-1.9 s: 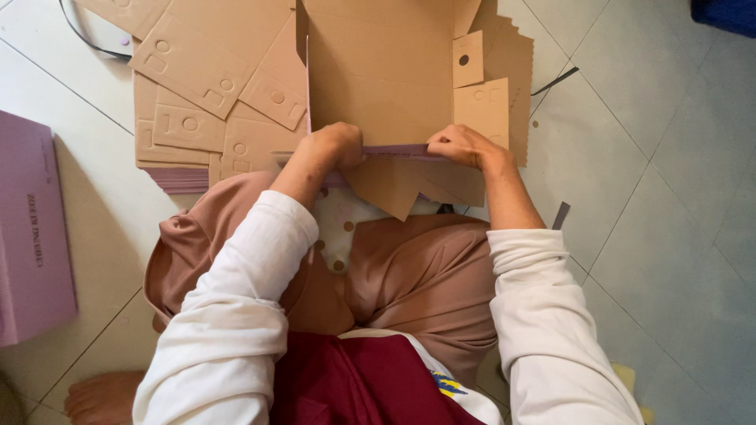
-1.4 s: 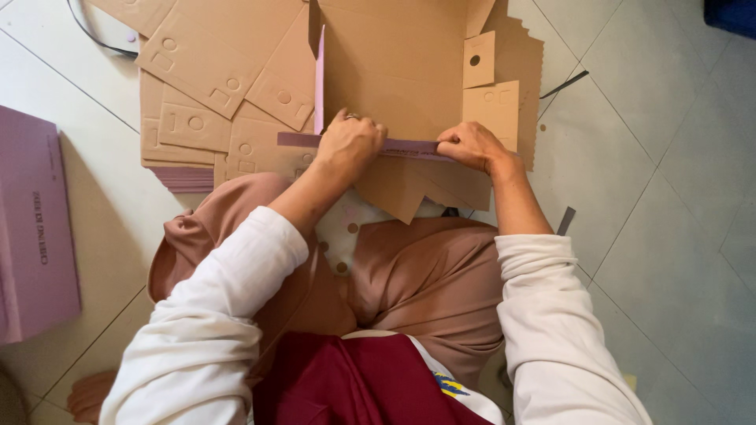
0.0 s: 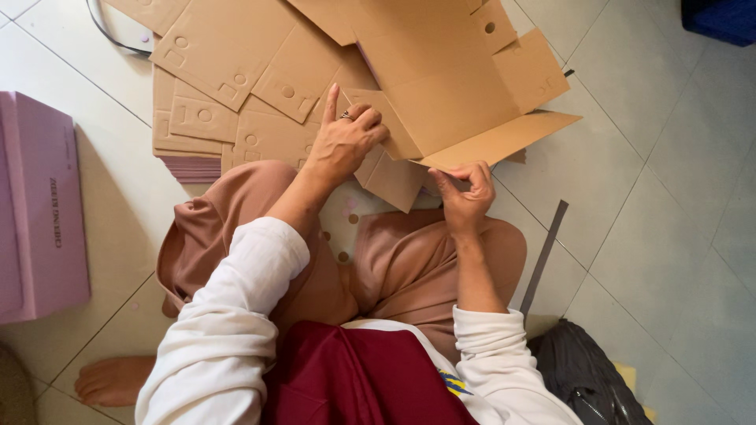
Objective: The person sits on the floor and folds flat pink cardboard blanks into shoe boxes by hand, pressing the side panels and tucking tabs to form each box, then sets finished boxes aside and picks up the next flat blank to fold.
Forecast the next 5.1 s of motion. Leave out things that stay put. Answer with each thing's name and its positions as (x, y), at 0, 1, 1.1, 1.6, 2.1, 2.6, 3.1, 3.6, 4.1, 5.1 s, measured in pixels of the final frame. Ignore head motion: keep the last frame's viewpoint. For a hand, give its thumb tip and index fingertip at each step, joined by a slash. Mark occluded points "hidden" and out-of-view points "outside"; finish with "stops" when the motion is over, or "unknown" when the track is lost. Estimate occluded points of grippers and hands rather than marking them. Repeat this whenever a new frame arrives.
pink and brown cardboard shoe box blank: (431, 53) (355, 51) (353, 54) (330, 65) (299, 76) (261, 83) (240, 84) (237, 90) (236, 94) (235, 100)
left hand: (373, 132)/(386, 130) (395, 168)/(406, 162) (392, 172)/(403, 165) (402, 196)/(408, 190) (397, 190)/(401, 180) (393, 185)/(398, 184) (402, 188)/(404, 182) (421, 183)/(408, 183) (410, 179)/(402, 175) (397, 181)/(392, 181)
right hand: (432, 170)/(452, 176) (512, 152)/(512, 175) (506, 158)/(505, 176) (422, 178)/(437, 176) (411, 210)/(430, 169) (398, 192)/(435, 157) (396, 191)/(406, 186) (395, 197)/(398, 206) (391, 197)/(383, 195) (391, 204)/(384, 201)

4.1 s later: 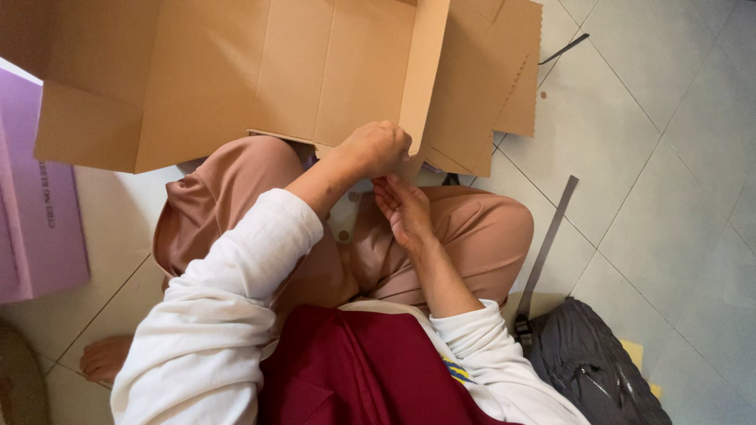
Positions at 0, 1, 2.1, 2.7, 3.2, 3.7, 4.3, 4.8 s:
pink and brown cardboard shoe box blank: (230, 68) (230, 75) (235, 65) (380, 47) (402, 42) (408, 47) (404, 49) (397, 54)
left hand: (412, 156)/(404, 151) (399, 158)/(394, 158) (375, 178)/(381, 178) (308, 132)/(322, 135) (347, 123)/(349, 113) (369, 97)/(351, 96) (363, 96)/(350, 96) (401, 163)/(419, 120)
right hand: (394, 174)/(385, 173) (393, 182)/(387, 180) (400, 192)/(393, 198) (447, 144)/(446, 139) (425, 141)/(424, 137) (428, 124)/(428, 127) (423, 122)/(424, 128) (397, 132)/(405, 139)

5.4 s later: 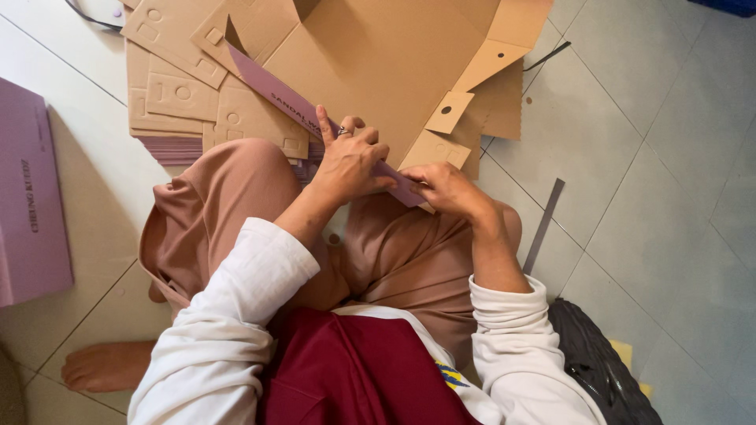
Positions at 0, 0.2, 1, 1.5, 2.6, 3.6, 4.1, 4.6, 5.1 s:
pink and brown cardboard shoe box blank: (378, 65) (377, 62) (373, 71) (362, 77) (319, 123) (334, 131) (326, 78) (309, 71) (310, 67)
left hand: (391, 185)/(381, 161) (381, 172)/(376, 154) (397, 175)/(381, 142) (370, 206)/(351, 170) (333, 264)/(296, 252) (341, 230)/(322, 238) (335, 212)/(330, 214) (328, 190)/(321, 199) (327, 172)/(316, 174)
right hand: (413, 189)/(397, 176) (411, 187)/(398, 167) (427, 222)/(422, 195) (413, 246)/(411, 219) (359, 271)/(336, 246) (363, 259)/(349, 261) (354, 206)/(364, 200) (361, 191)/(355, 189) (349, 189)/(344, 183)

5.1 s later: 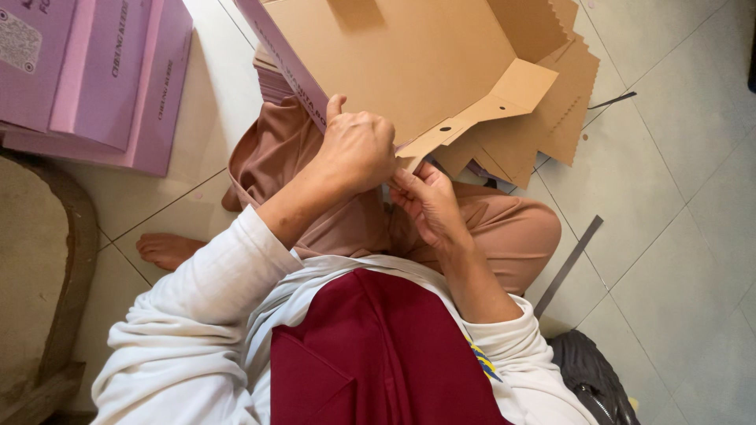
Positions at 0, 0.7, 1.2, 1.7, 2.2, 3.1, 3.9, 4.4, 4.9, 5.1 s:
pink and brown cardboard shoe box blank: (402, 53) (396, 56) (398, 56) (398, 59) (398, 61) (399, 63) (403, 67) (404, 71) (402, 95) (395, 96)
left hand: (389, 149)/(378, 149) (385, 145)/(375, 152) (382, 145)/(375, 151) (382, 157)/(377, 149) (376, 150)/(376, 146) (367, 134)/(368, 140) (378, 143)/(386, 137) (380, 170)/(388, 154) (358, 215)/(377, 204) (359, 216)/(364, 210)
right hand: (403, 169)/(399, 165) (400, 164)/(396, 163) (398, 163)/(399, 167) (393, 164)/(390, 165) (390, 163)/(388, 161) (385, 156)/(385, 161) (385, 158)/(383, 160) (406, 189)/(432, 207) (373, 207)/(369, 210) (370, 217)/(362, 216)

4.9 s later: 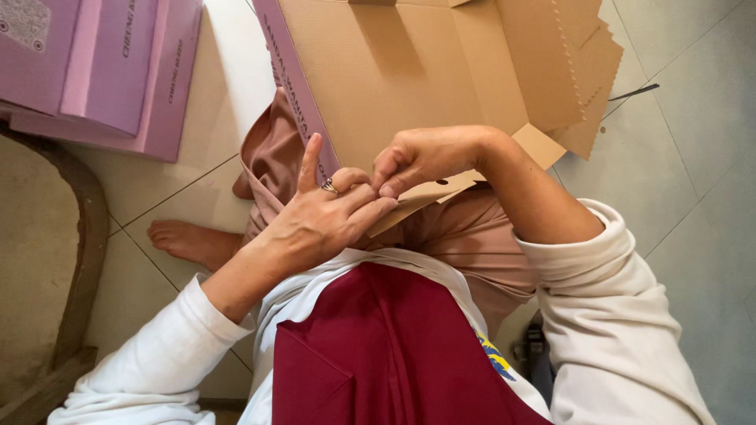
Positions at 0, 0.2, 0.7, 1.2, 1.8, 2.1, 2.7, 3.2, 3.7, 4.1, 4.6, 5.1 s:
pink and brown cardboard shoe box blank: (419, 83) (412, 84) (421, 90) (431, 89) (430, 96) (425, 93) (420, 89) (422, 85) (432, 84) (458, 75) (357, 70) (394, 77)
left hand: (370, 206)/(389, 195) (371, 207)/(376, 201) (365, 208)/(367, 201) (366, 214)/(367, 216) (356, 204)/(354, 208) (356, 199)/(352, 205) (347, 189)/(348, 186) (332, 177)/(331, 172) (330, 166)/(321, 162) (338, 176)/(332, 172) (325, 190)/(324, 185) (327, 204)/(324, 205)
right hand: (385, 199)/(380, 201) (381, 208)/(373, 207) (380, 202)/(382, 194) (386, 214)/(381, 206) (384, 203)/(383, 196) (378, 193)/(376, 185) (370, 192)/(365, 180) (376, 190)/(374, 160) (459, 166)/(464, 159) (436, 181)/(442, 176) (451, 155)/(456, 120) (453, 141)/(464, 145)

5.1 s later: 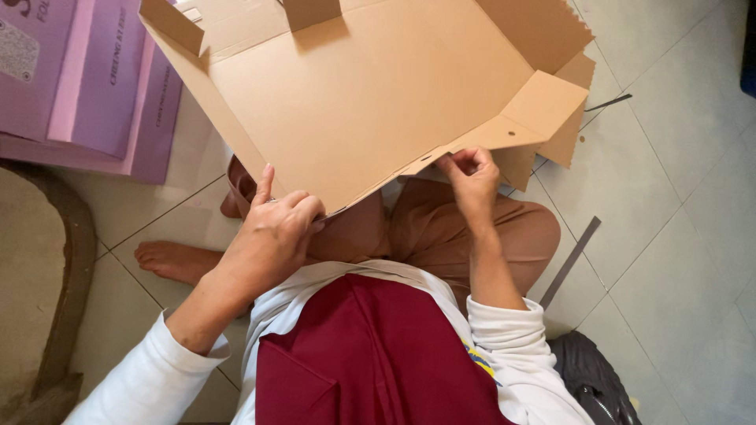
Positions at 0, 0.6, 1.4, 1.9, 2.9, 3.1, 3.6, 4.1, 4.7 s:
pink and brown cardboard shoe box blank: (378, 94) (391, 93) (361, 74) (370, 75) (378, 87) (379, 89) (348, 103) (339, 118) (293, 161)
left hand: (316, 220)/(313, 220) (315, 234)/(324, 234) (400, 173)/(401, 136) (407, 150)/(411, 145) (397, 154)/(399, 157) (399, 151)/(403, 148) (398, 156)/(399, 162) (401, 171)/(405, 176) (378, 187)/(390, 187)
right hand: (439, 154)/(450, 157) (427, 144)/(427, 133) (422, 170)/(418, 158) (415, 168)/(418, 165) (418, 177)/(410, 180) (424, 182)/(417, 185) (426, 192)/(419, 191) (425, 195)/(418, 193) (436, 216)/(431, 211)

